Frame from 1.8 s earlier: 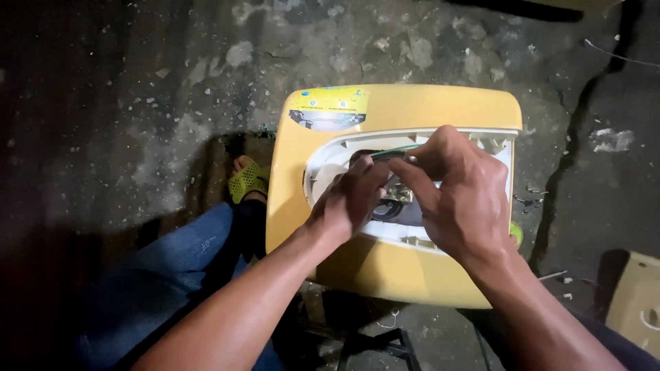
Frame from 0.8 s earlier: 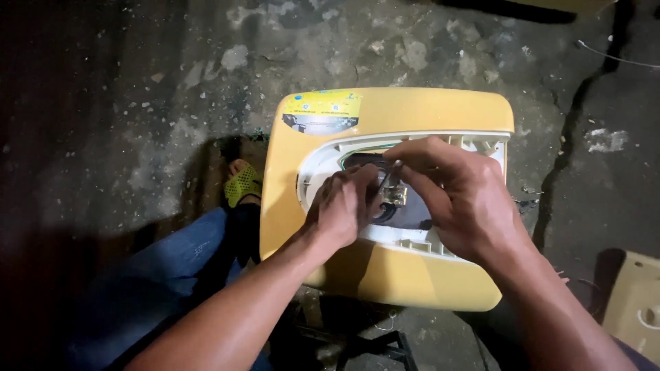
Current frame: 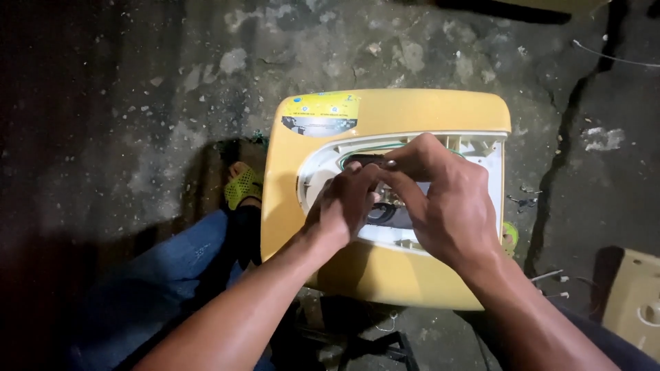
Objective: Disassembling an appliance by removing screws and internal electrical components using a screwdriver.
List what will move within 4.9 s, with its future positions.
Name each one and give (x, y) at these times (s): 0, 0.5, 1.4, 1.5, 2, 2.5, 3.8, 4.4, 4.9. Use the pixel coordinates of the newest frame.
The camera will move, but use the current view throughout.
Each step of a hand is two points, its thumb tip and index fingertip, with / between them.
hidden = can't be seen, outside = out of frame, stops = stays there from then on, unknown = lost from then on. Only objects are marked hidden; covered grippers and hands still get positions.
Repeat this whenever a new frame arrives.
small silver wrench: (386, 169) (386, 169) (382, 181) (380, 183) (385, 183) (381, 172) (385, 175) (382, 183) (388, 179)
left hand: (367, 198)/(387, 174) (369, 193)/(377, 180) (368, 202)/(371, 186) (370, 199)/(371, 186) (373, 198)/(370, 195) (370, 197)/(382, 182) (371, 192)/(370, 186) (371, 197)/(370, 189) (376, 188)/(375, 193)
right hand: (384, 177)/(393, 167) (377, 178)/(396, 172) (392, 184)/(382, 168) (393, 189)/(377, 169) (397, 193)/(388, 168) (383, 180)/(393, 168) (397, 173)/(398, 158) (405, 188)/(388, 170) (393, 182)/(397, 168)

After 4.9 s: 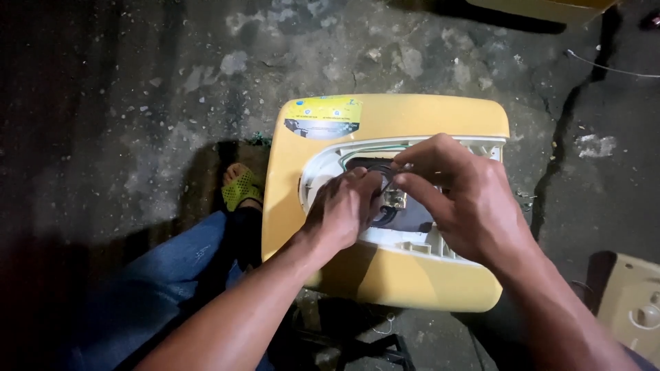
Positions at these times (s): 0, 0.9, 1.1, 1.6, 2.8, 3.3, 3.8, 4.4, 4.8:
left hand: (378, 191)/(377, 196) (384, 175)/(376, 201) (374, 191)/(385, 191) (368, 199)/(370, 194) (380, 195)/(375, 193) (368, 198)/(372, 197) (370, 192)/(372, 200) (369, 199)/(380, 185) (368, 201)/(373, 189)
right hand: (398, 184)/(402, 170) (388, 184)/(405, 179) (395, 185)/(406, 177) (397, 180)/(407, 170) (394, 181)/(402, 172) (385, 192)/(394, 173) (381, 200)/(385, 178) (390, 191)/(398, 174) (389, 191)/(400, 176)

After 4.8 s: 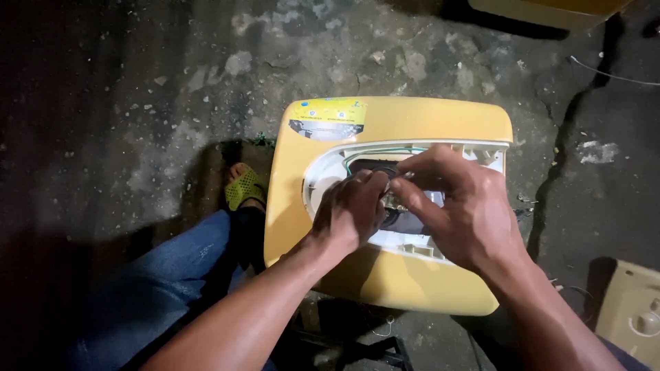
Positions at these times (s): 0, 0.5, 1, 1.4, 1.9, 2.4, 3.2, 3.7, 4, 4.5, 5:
left hand: (373, 202)/(378, 190) (377, 199)/(381, 183) (379, 201)/(381, 197) (387, 190)/(389, 181) (381, 186)/(389, 181) (377, 172)/(370, 183) (374, 195)/(373, 191) (377, 195)/(374, 192) (374, 193)/(385, 186) (377, 194)/(389, 186) (384, 186)/(391, 187)
right hand: (396, 191)/(407, 176) (386, 189)/(394, 164) (394, 186)/(404, 171) (398, 181)/(413, 172) (399, 178)/(419, 180) (394, 177)/(417, 175) (390, 187)/(403, 171) (392, 189)/(402, 176) (389, 189)/(399, 174) (393, 184)/(403, 173) (396, 181)/(408, 173)

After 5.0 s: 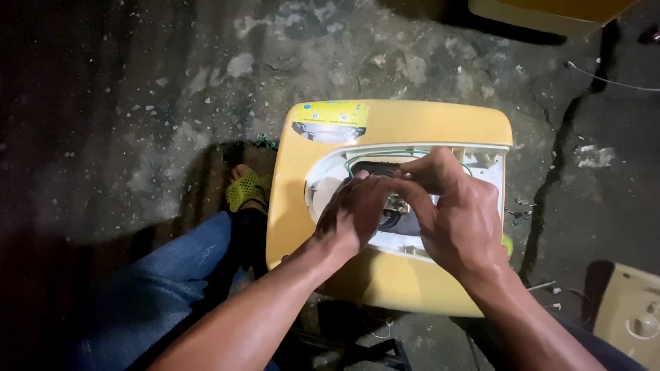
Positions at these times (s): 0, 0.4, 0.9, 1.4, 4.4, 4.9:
small silver wrench: (399, 177) (401, 179) (418, 179) (573, 185) (502, 278) (502, 278)
screwdriver with black and orange handle: (531, 288) (531, 288) hidden hidden (491, 318) hidden
left hand: (385, 191)/(392, 192) (384, 195)/(388, 193) (372, 204)/(378, 194) (333, 192)/(338, 184) unknown
right hand: (396, 186)/(408, 178) (396, 188)/(410, 182) (441, 166)/(461, 154) outside/(644, 111) (461, 321)/(462, 340) (520, 336)/(524, 350)

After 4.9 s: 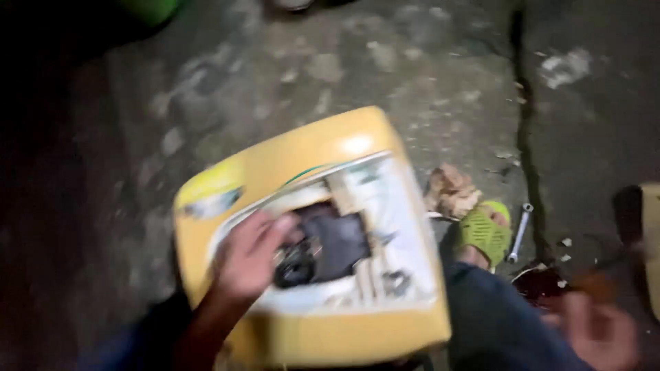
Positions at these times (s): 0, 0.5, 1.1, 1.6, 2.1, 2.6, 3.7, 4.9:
screwdriver with black and orange handle: hidden hidden (187, 255) (203, 247) (182, 259) (177, 263) (151, 269) (220, 227)
thin green wire: (315, 169) (310, 142) (299, 152) (304, 148) (291, 159) (293, 160) (289, 155) (274, 159)
left hand: (267, 236)/(274, 236) (268, 209)/(267, 222) (258, 215)/(251, 230) (267, 211)/(260, 226) (259, 226)/(256, 223) (259, 227)/(266, 214) (261, 226)/(244, 215) (213, 228)/(237, 179)

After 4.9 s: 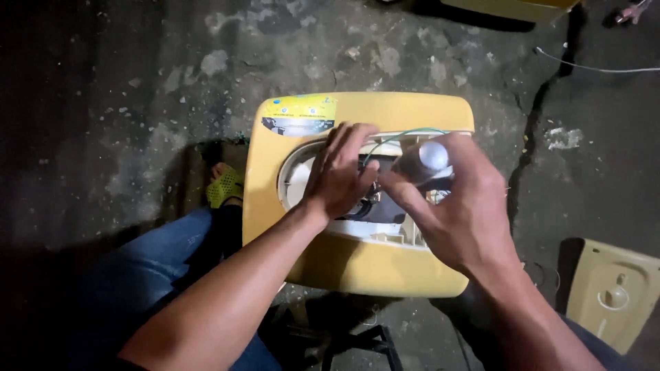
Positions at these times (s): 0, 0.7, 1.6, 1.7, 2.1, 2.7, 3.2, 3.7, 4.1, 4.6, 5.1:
screwdriver with black and orange handle: (412, 167) (508, 170) (437, 187) (458, 180) (453, 192) (425, 199) (434, 195) (431, 198) (427, 197) (407, 228) (406, 235)
thin green wire: (402, 134) (424, 149) (403, 167) (407, 170) (412, 178) (396, 180) (406, 179) (404, 180) (403, 175) (338, 166) (384, 175)
left hand: (383, 168)/(379, 138) (370, 162)/(385, 156) (375, 185)/(388, 170) (383, 196)/(385, 176) (397, 208)/(378, 190) (396, 219)/(384, 194) (384, 225)/(382, 189) (367, 231)/(378, 190) (363, 227)/(388, 178) (366, 217)/(367, 207) (360, 224)/(377, 177)
right hand: (386, 181)/(415, 158) (538, 124)/(500, 134) (447, 145)/(417, 169) (461, 135)/(440, 170) (451, 144)/(440, 170) (422, 164)/(418, 185) (423, 162)/(420, 181) (419, 168)/(417, 186) (412, 174)/(420, 193) (391, 206)/(409, 212) (390, 216)/(409, 205)

